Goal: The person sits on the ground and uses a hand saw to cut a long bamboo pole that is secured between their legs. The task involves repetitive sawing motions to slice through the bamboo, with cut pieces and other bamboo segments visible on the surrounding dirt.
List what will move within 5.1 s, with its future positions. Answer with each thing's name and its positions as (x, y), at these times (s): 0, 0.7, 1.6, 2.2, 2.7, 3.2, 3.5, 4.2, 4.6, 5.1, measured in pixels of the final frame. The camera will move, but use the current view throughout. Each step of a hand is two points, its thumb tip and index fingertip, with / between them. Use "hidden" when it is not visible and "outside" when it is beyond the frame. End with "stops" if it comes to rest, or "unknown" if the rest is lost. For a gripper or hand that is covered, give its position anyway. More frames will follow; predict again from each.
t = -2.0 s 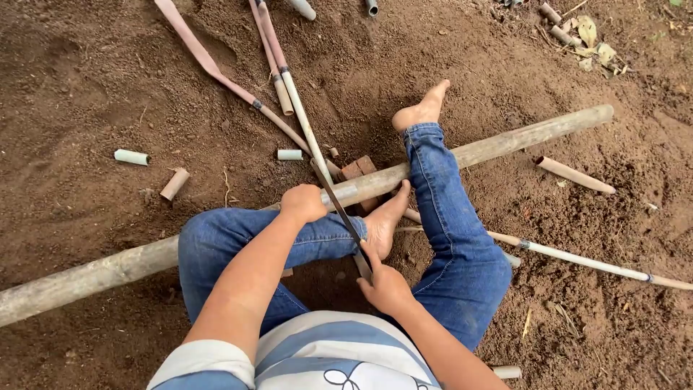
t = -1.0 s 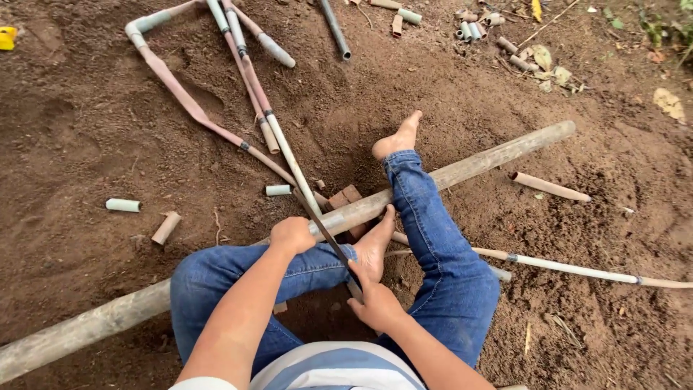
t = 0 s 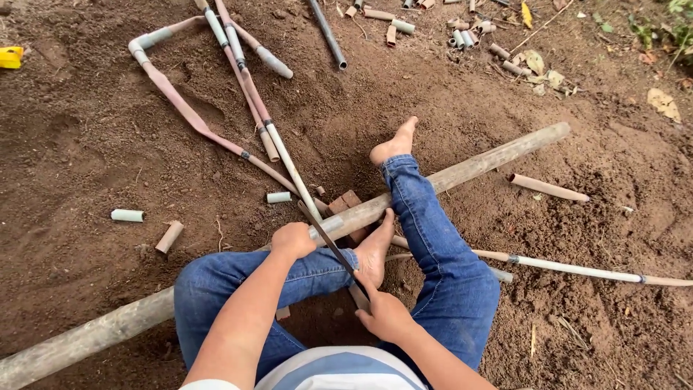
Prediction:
hand saw with dark blade: (332, 247) (330, 245) (351, 256) (343, 241) (328, 240) (330, 242) (328, 240) (335, 251) (325, 245) (331, 248)
left hand: (308, 244)/(304, 241) (307, 243)/(304, 241) (322, 220)/(307, 220) (311, 217)/(304, 222) (314, 239)/(308, 228) (314, 239)/(304, 230) (311, 240)/(302, 233) (311, 240)/(302, 239) (306, 248)/(301, 245) (305, 243)/(301, 239)
right hand: (363, 314)/(359, 272) (359, 315)/(357, 272) (363, 281)/(364, 264) (363, 282)/(370, 271) (361, 286)/(357, 266) (363, 294)/(356, 267) (365, 290)/(356, 264) (373, 303)/(367, 281) (359, 296)/(353, 270) (368, 305)/(360, 277)

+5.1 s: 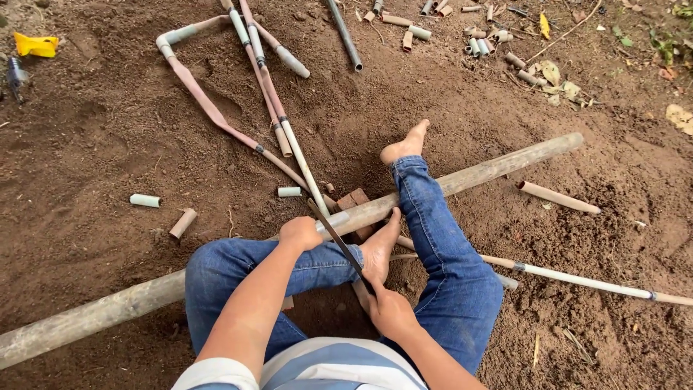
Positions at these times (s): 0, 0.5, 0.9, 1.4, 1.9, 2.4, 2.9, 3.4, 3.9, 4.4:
hand saw with dark blade: (340, 244) (341, 246) (344, 248) (346, 248) (346, 250) (348, 254) (337, 239) stops
right hand: (373, 301)/(367, 273) (375, 303)/(372, 276) (376, 304)/(373, 277) (381, 299)/(376, 273) (383, 305)/(378, 279) (382, 309)/(379, 284) (363, 290)/(359, 268) (369, 286)/(363, 261) (367, 284)/(358, 259) (371, 290)/(365, 266)

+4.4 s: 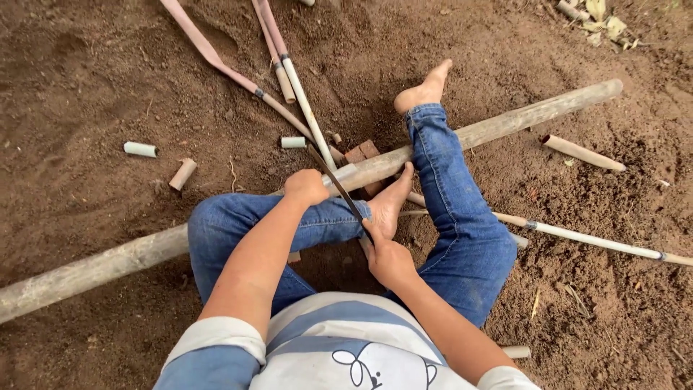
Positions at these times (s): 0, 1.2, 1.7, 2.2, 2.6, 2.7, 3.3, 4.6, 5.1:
hand saw with dark blade: (339, 188) (333, 188) (336, 194) (334, 193) (342, 205) (333, 194) (339, 201) (344, 204) (345, 207)
left hand: (327, 191)/(317, 188) (325, 198)/(315, 195) (325, 199)/(314, 196) (318, 201)/(313, 199) stops
right hand: (373, 245)/(367, 221) (364, 234)/(355, 210) (367, 244)/(360, 219) (363, 245)/(358, 218) (369, 257)/(369, 236) (362, 247)/(358, 221) (370, 254)/(368, 229) (374, 261)/(371, 234) (377, 262)/(374, 237)

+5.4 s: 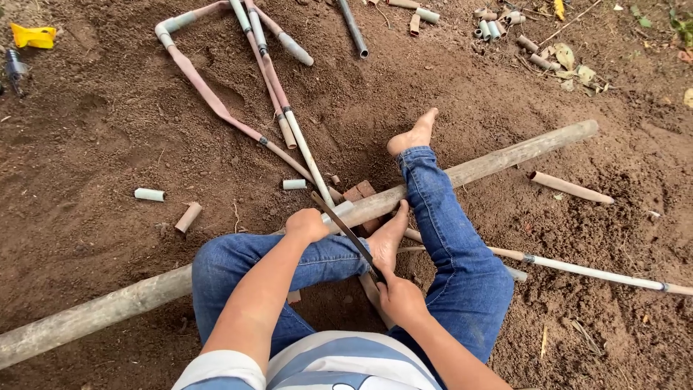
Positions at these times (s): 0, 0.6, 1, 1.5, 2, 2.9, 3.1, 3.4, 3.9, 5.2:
hand saw with dark blade: (348, 234) (348, 233) (349, 233) (349, 224) (350, 226) (354, 222) (355, 215) (345, 220) stops
short pale grey pipe piece: (336, 211) (336, 211) (337, 209) (337, 203) (339, 201) (337, 197) (338, 197) (340, 204) (339, 202) (342, 208)
left hand: (321, 230)/(315, 228) (320, 230)/(315, 228) (322, 229)/(315, 227) (328, 219)/(315, 220) (335, 217)/(320, 216) (329, 212)/(317, 210) (331, 214)/(321, 210) (335, 220)/(324, 210) (330, 220)/(322, 210) (325, 202)/(319, 211)
right hand: (382, 287)/(378, 262) (383, 287)/(379, 262) (383, 287)/(378, 262) (386, 271)/(383, 252) (377, 280)/(375, 256) (379, 277)/(380, 254) (381, 272)/(380, 245) (377, 271)/(371, 245) (384, 279)/(375, 253) (375, 275)/(369, 246)

